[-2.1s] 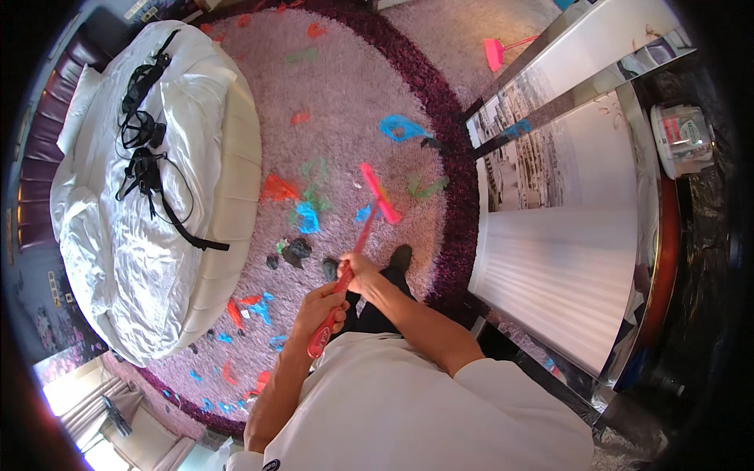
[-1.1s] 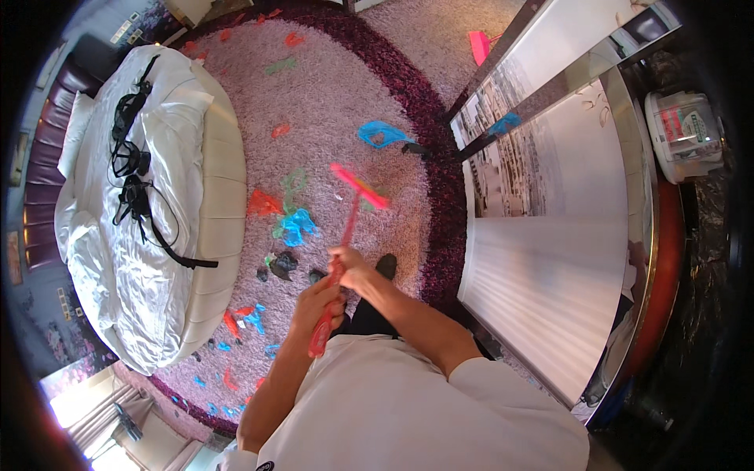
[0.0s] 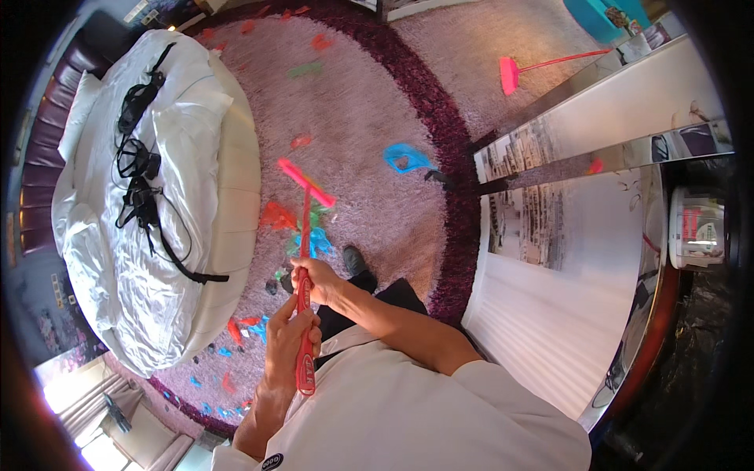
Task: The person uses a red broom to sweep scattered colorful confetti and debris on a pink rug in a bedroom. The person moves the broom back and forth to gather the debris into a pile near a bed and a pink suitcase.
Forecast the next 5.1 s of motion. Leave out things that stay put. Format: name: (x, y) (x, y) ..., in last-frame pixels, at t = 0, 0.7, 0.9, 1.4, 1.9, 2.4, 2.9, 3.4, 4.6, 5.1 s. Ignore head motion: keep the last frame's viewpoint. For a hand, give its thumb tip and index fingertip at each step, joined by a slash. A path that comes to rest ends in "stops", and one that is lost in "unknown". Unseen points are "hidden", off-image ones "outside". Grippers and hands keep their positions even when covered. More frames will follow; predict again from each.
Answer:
red broom: (306, 235) (412, 172) (367, 145) (426, 146) (346, 131) (322, 144) (308, 120) (355, 69) (315, 37) (289, 16)
large blue plastic bag: (406, 159) (406, 147) (403, 134) (407, 128) (353, 121) (334, 144) (295, 158) (298, 165) stops
black plastic scrap: (436, 177) (373, 149) (354, 142) (301, 160) stops
flat green plastic scrap: (304, 71) (304, 71) (304, 71) (304, 71) (304, 71) (304, 71) (304, 71) (304, 71) (304, 71) (289, 44)
left hand: (310, 312)/(310, 296) (409, 216)/(410, 212) (392, 209)/(381, 199) (417, 175)/(418, 174) (354, 179)/(351, 173) (324, 175)/(326, 174) (289, 164)/(296, 158) (345, 72)/(351, 76) (307, 37)/(311, 39) (280, 14)/(285, 18)
right hand: (292, 256)/(298, 266) (386, 198)/(391, 203) (343, 190)/(348, 195) (394, 175)/(398, 179) (327, 171)/(331, 177) (312, 181)/(318, 181) (298, 166)/(303, 171) (343, 106)/(346, 110) (317, 71)/(321, 70) (291, 46)/(295, 48)

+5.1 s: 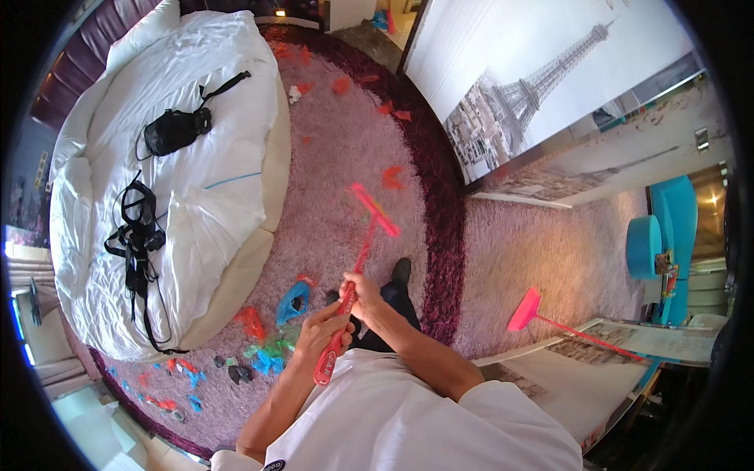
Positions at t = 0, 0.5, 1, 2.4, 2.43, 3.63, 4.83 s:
red broom: (364, 253) (394, 205) (397, 176) (352, 132) (353, 132) (411, 76) (360, 48)
flat green plastic scrap: (357, 197) (367, 182) (323, 178) (291, 192) stops
red plastic scrap: (392, 177) (392, 177) (392, 177) (350, 184) (350, 184) (307, 203) (307, 203)
left hand: (345, 316)/(349, 306) (395, 242)/(396, 239) (411, 211)/(401, 212) (338, 153)/(340, 158) (340, 152)/(342, 156) (415, 80)/(414, 85) (372, 49)/(364, 58)
right hand: (345, 271)/(347, 280) (374, 230)/(378, 231) (376, 205)/(381, 208) (333, 163)/(333, 172) (335, 163)/(336, 171) (398, 103)/(399, 105) (351, 73)/(356, 79)

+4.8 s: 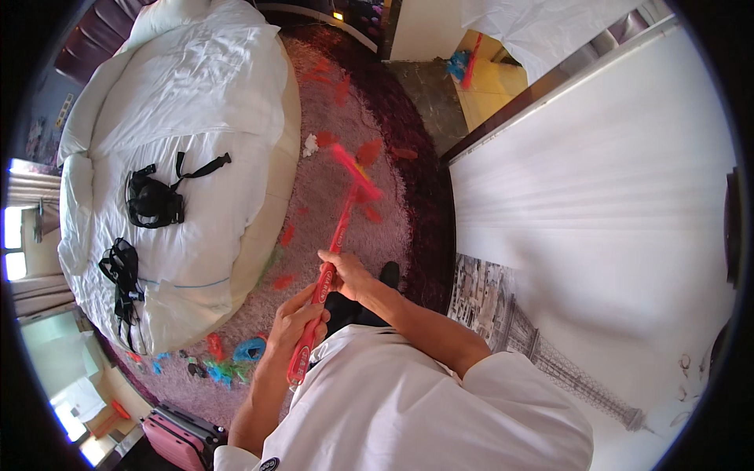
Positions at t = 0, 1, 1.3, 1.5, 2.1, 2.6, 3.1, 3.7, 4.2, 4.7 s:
red broom: (341, 227) (387, 189) (383, 160) (350, 144) (368, 154) (351, 168) (315, 199) (319, 105) (309, 54) (313, 90)
red plastic wrapper: (369, 152) (369, 152) (369, 152) (369, 152) (354, 165) (316, 195) (303, 205) stops
left hand: (321, 304)/(321, 285) (361, 236)/(367, 226) (371, 203)/(371, 198) (354, 194)/(346, 192) (381, 184)/(378, 184) (361, 208)/(361, 200) (329, 249)/(333, 237) (328, 113)/(331, 113) (315, 59)/(320, 61) (312, 113)/(318, 119)
right hand: (323, 251)/(327, 263) (371, 206)/(372, 216) (365, 191)/(367, 195) (337, 184)/(343, 194) (363, 185)/(370, 188) (350, 192)/(359, 192) (330, 222)/(338, 225) (331, 126)/(335, 127) (319, 71)/(323, 75) (328, 123)/(335, 129)

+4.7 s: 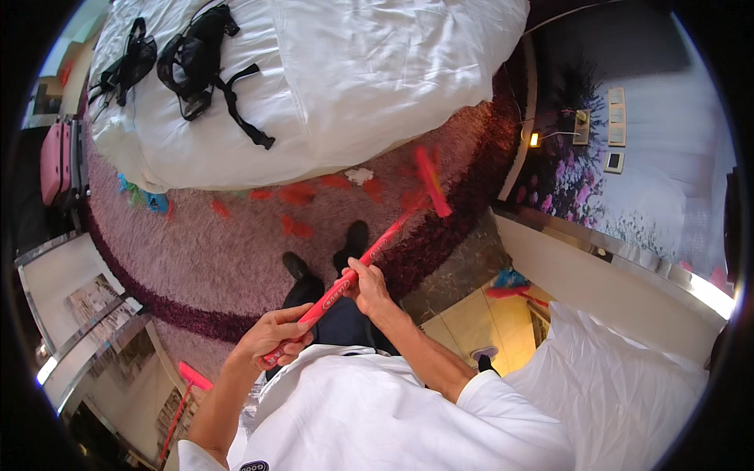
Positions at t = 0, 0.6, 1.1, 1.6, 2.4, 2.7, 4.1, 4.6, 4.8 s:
red broom: (383, 239) (371, 236) (401, 244) (309, 307) (323, 299) (332, 266) (290, 323) (244, 329) (286, 321)
left hand: (312, 323)/(323, 305) (310, 318)/(324, 302) (365, 299)/(372, 293) (241, 365)/(256, 353) (265, 361)/(279, 347) (294, 332)/(304, 326) (242, 364)/(254, 357) (197, 385)/(207, 376) (239, 376)/(250, 366)
right hand: (355, 257)/(352, 266) (353, 248)/(351, 257) (396, 241)/(392, 250) (302, 301)/(301, 309) (323, 296)/(321, 299) (337, 267)/(336, 272) (298, 308)/(296, 316) (246, 328)/(245, 335) (294, 314)/(292, 319)

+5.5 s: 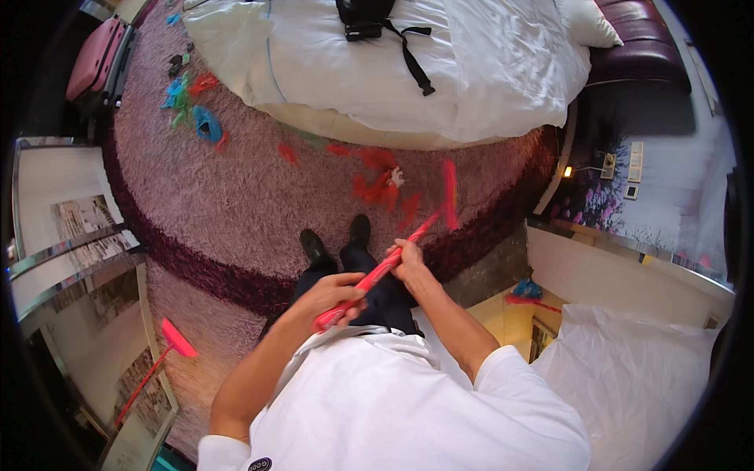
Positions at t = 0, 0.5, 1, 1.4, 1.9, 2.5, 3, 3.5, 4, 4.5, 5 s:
red broom: (413, 237) (339, 231) (348, 219) (265, 214) (265, 209) (271, 223) (198, 212) (200, 203) (180, 176) (137, 167) (190, 213)
red plastic scrap: (287, 152) (287, 152) (287, 152) (257, 125) (240, 127) (240, 127) hidden hidden hidden hidden hidden
crumpled white tissue: (396, 177) (373, 174) (349, 172) (274, 164) (277, 165) (257, 168) (235, 170) (246, 163) (217, 145) stops
left hand: (363, 296)/(367, 283) (298, 327)/(303, 307) (308, 288)/(315, 276) (215, 317)/(227, 300) (231, 285)/(240, 271) (224, 295)/(233, 288) (174, 298)/(182, 284) (162, 265)/(170, 258) (130, 232)/(140, 226) (99, 227)/(113, 217) (141, 218)/(148, 221)
right hand: (394, 238)/(394, 243) (317, 248)/(319, 257) (336, 231)/(336, 235) (258, 239)/(262, 250) (267, 224)/(270, 230) (277, 237)/(279, 240) (212, 223)/(215, 229) (217, 216)/(219, 220) (193, 199)/(195, 201) (151, 182)/(152, 188) (218, 210)/(218, 213)

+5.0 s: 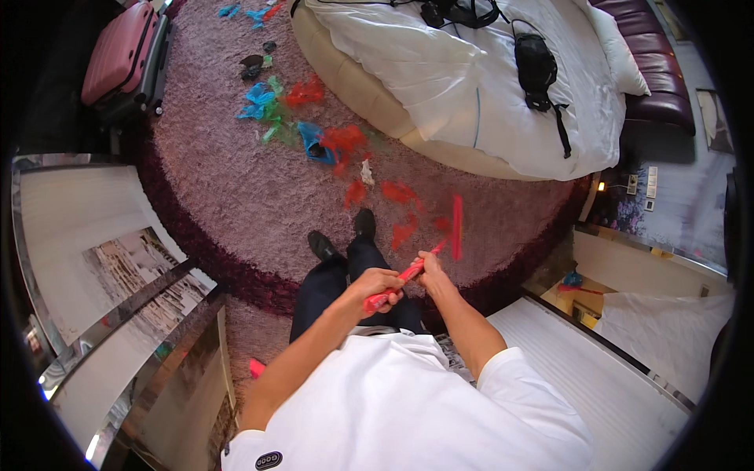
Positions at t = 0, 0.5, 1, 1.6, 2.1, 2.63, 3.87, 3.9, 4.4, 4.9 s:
red broom: (424, 260) (344, 209) (349, 202) (353, 209) (255, 180) (295, 177) (252, 121) (253, 126) (200, 103) (294, 205)
large blue plastic bag: (315, 144) (315, 144) (315, 144) (315, 144) (309, 143) (310, 139) (310, 139) (310, 139) (262, 114) (253, 97)
crumpled white tissue: (366, 172) (366, 172) (366, 172) (366, 172) (366, 172) (366, 172) (366, 172) (366, 172) (266, 119) (267, 111)
left hand: (400, 280)/(404, 281) (302, 312)/(306, 292) (334, 284)/(333, 268) (310, 273)/(317, 260) (204, 261)/(217, 244) (230, 210)/(245, 205) (171, 138)/(189, 138) (174, 140)/(191, 141) (121, 129)/(138, 127) (233, 183)/(241, 190)
right hand: (416, 249)/(418, 252) (319, 226)/(320, 238) (331, 216)/(334, 224) (336, 219)/(338, 224) (255, 192)/(258, 201) (292, 184)/(295, 188) (247, 136)/(245, 143) (250, 139)/(248, 146) (202, 116)/(199, 128) (303, 205)/(299, 210)

